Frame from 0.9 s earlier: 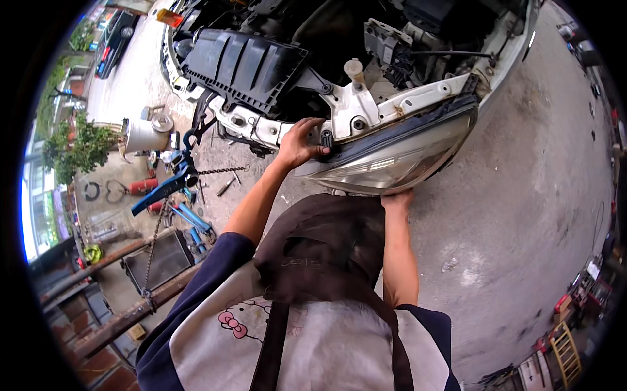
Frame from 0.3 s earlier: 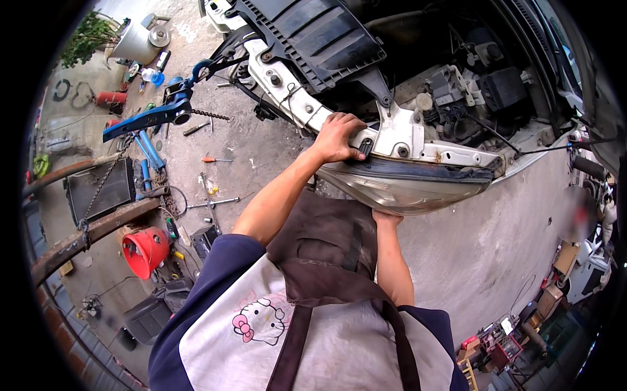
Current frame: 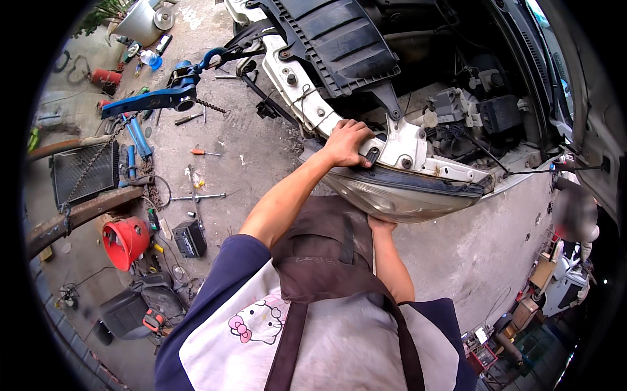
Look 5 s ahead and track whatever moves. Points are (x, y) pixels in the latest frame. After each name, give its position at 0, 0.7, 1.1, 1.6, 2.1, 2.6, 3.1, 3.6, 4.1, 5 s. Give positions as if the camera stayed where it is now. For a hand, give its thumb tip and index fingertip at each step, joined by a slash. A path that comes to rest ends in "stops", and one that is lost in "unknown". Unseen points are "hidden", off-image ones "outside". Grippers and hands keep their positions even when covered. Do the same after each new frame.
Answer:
right hand: (399, 207)/(391, 193) (407, 206)/(395, 195) (415, 209)/(404, 205) (409, 212)/(399, 208) (408, 212)/(397, 206) (402, 222)/(400, 224) (454, 198)/(460, 198) (478, 173)/(482, 200) (480, 176)/(482, 199) (481, 175)/(485, 204)

